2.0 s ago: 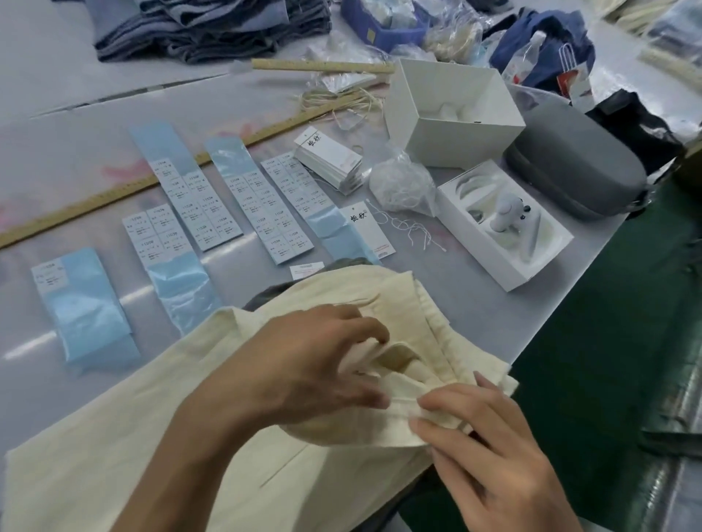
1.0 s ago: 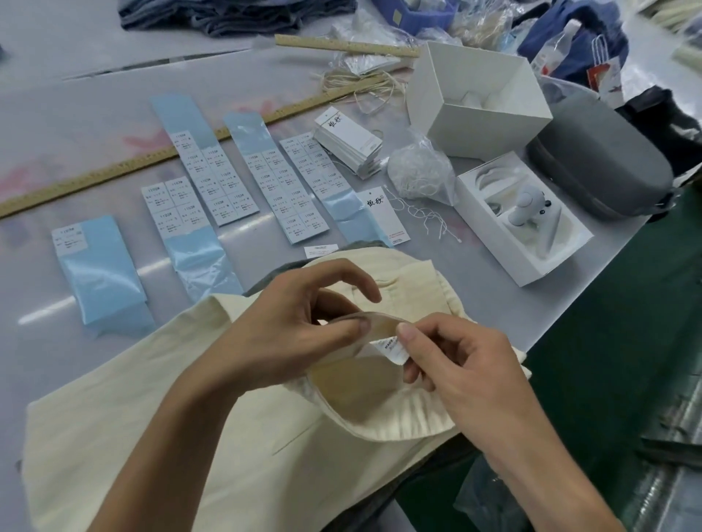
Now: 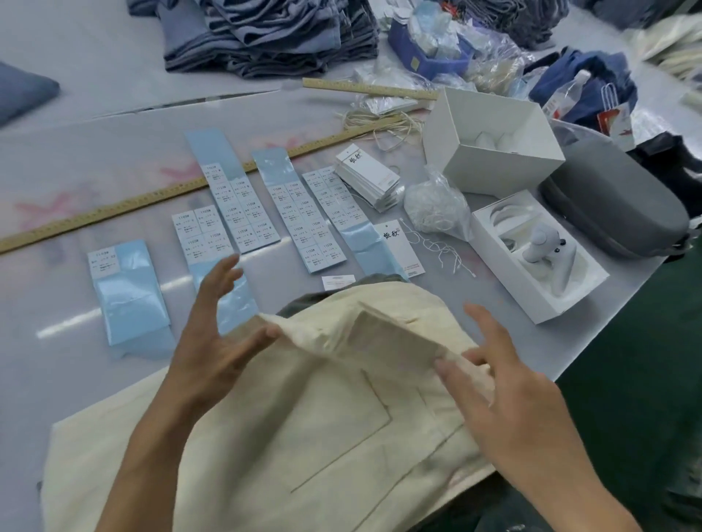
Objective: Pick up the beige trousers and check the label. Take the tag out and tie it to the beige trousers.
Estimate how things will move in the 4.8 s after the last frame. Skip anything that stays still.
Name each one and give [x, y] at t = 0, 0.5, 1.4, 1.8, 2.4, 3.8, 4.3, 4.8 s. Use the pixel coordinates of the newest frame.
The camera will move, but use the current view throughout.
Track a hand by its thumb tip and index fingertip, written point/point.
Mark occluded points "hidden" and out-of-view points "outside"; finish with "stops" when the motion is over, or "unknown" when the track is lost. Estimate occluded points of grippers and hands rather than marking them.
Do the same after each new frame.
beige trousers: [285, 433] [336, 400] stops
white hang tag: [399, 249] [399, 249] [399, 249] [399, 249] [399, 249] [399, 249] [399, 249] [421, 234]
small size sticker: hidden hidden [297, 193] [297, 193] [296, 194] [431, 215] [452, 235] [472, 239]
left hand: [281, 321]/[244, 258] [262, 331]/[262, 316] [267, 189]/[274, 175] [295, 198]/[285, 168] [296, 198]/[285, 170] [385, 181]/[382, 178] [399, 235]/[391, 219] [422, 208]/[410, 210]
right hand: [440, 372]/[473, 294] [365, 390]/[370, 335] [313, 197]/[304, 197] [300, 182]/[299, 178] [302, 182]/[299, 179] [446, 219]/[448, 215] [467, 239]/[471, 233] [487, 244]/[491, 240]

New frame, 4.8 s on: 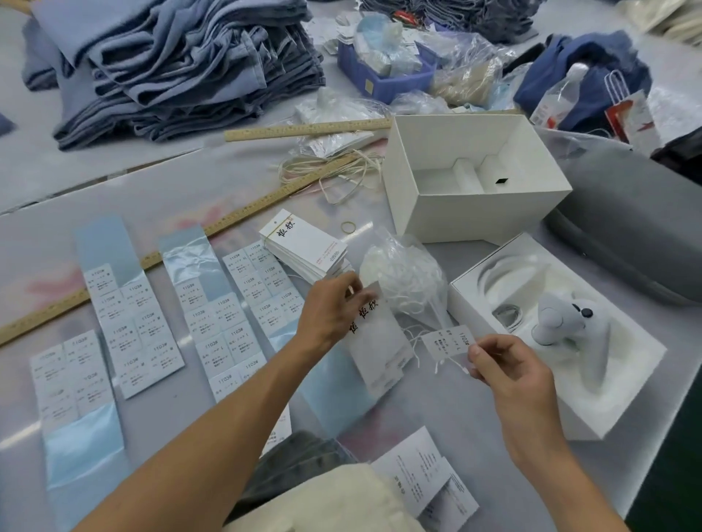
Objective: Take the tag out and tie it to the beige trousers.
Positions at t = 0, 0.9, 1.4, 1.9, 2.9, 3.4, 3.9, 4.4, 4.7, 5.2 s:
white hang tag: [375, 335] [313, 430] [218, 519] outside outside [224, 497] [231, 496] outside outside outside
small size sticker: [448, 343] [320, 390] [226, 476] outside outside [209, 469] [218, 472] outside outside outside
white tag string: hidden hidden hidden hidden hidden [440, 357] [430, 369] hidden hidden hidden
left hand: [376, 291]/[359, 296] [315, 333]/[314, 293] [188, 423]/[182, 437] outside/[124, 500] outside [186, 494]/[178, 501] [197, 491]/[189, 490] outside outside outside
right hand: [470, 350]/[474, 349] [341, 378]/[347, 380] [246, 455]/[247, 456] outside/[135, 485] [335, 479]/[301, 503] [434, 372]/[436, 380] [424, 372]/[425, 368] outside outside outside

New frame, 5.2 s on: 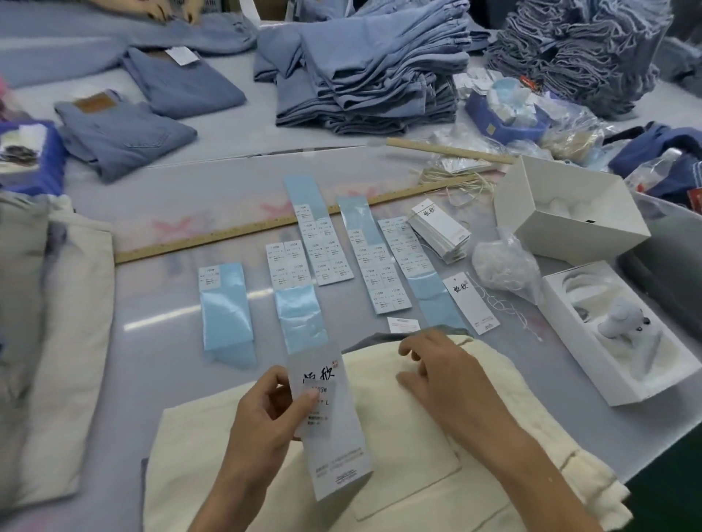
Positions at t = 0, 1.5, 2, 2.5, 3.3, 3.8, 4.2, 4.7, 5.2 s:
beige trousers: [378, 466] [378, 466] [378, 466] [378, 466] [384, 458] [381, 447] [385, 443] stops
white hang tag: [329, 420] [380, 465] [381, 331] [522, 326] [545, 402] [545, 402] [545, 402] [545, 402] [514, 394]
small size sticker: [317, 407] [363, 448] hidden hidden hidden hidden hidden hidden [490, 384]
white tag string: hidden [388, 400] [369, 320] [685, 341] [460, 337] [461, 344] [435, 322] [450, 331] [434, 315]
left hand: [318, 395]/[311, 389] [353, 391]/[354, 392] [381, 353]/[382, 355] [429, 305]/[435, 304] [447, 317]/[455, 332] [444, 334]/[449, 335] [418, 303]/[423, 310] [411, 300]/[415, 306] [415, 295]/[418, 302]
right hand: [398, 372]/[398, 358] [358, 397]/[361, 401] [393, 370]/[387, 341] outside [456, 338]/[452, 340] [457, 340]/[454, 341] [500, 381]/[513, 337] [520, 342]/[515, 343] [485, 334]/[478, 323]

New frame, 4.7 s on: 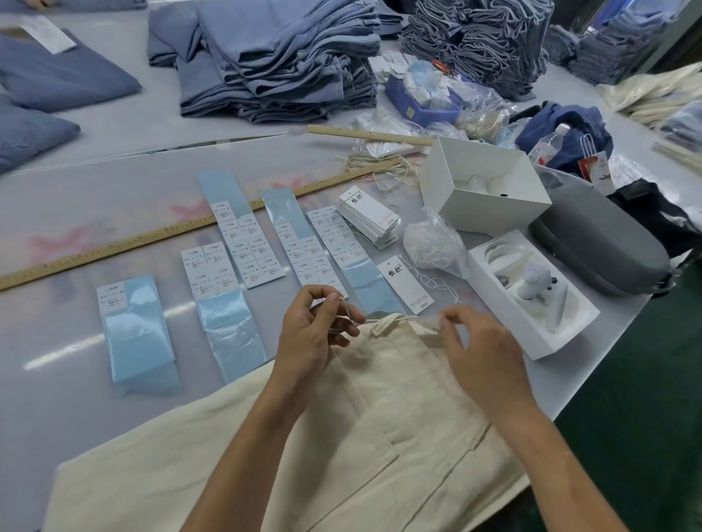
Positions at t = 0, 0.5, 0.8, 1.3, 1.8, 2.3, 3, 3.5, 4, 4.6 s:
white hang tag: [433, 324] [441, 373] [414, 372] [408, 374] [417, 373] [424, 374] stops
small size sticker: hidden [420, 366] [409, 373] [409, 372] [410, 370] [411, 371] [412, 371] [410, 375] stops
white tag string: [378, 319] [359, 305] [376, 300] [371, 313] [380, 313] [399, 332] [401, 335] [397, 341] [395, 340] [399, 344]
left hand: [334, 294]/[340, 299] [338, 288]/[342, 294] [366, 287]/[370, 288] [374, 296]/[372, 287] [389, 288]/[389, 284] [383, 328]/[387, 310] [391, 330]/[388, 315] [395, 341]/[389, 325] [391, 333]/[383, 318] [411, 346]/[383, 325]
right hand: [444, 320]/[440, 321] [411, 317]/[404, 307] [407, 346]/[401, 301] [395, 333]/[392, 333] [406, 329]/[401, 328] [414, 334]/[411, 324] [414, 337]/[409, 328] [405, 343]/[399, 334] [404, 343]/[398, 334] [400, 349]/[408, 339]

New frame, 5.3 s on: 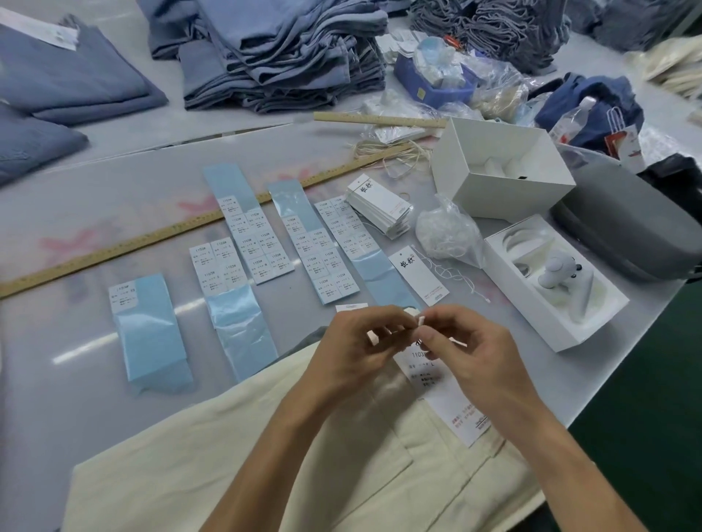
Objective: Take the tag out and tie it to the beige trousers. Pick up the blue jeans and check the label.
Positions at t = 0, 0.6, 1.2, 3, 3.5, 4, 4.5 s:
dark blue jeans: hidden hidden hidden hidden [99, 459] [323, 421] [350, 401]
white hang tag: [442, 388] [435, 386] outside hidden hidden hidden hidden
small size sticker: [428, 371] [422, 369] [373, 418] hidden hidden hidden hidden
white tag string: [420, 321] [388, 317] [380, 351] hidden hidden hidden hidden
left hand: [417, 331]/[417, 329] [387, 333]/[385, 323] [369, 377]/[360, 325] unknown
right hand: [417, 331]/[417, 319] [435, 373]/[434, 341] [404, 468]/[398, 412] unknown

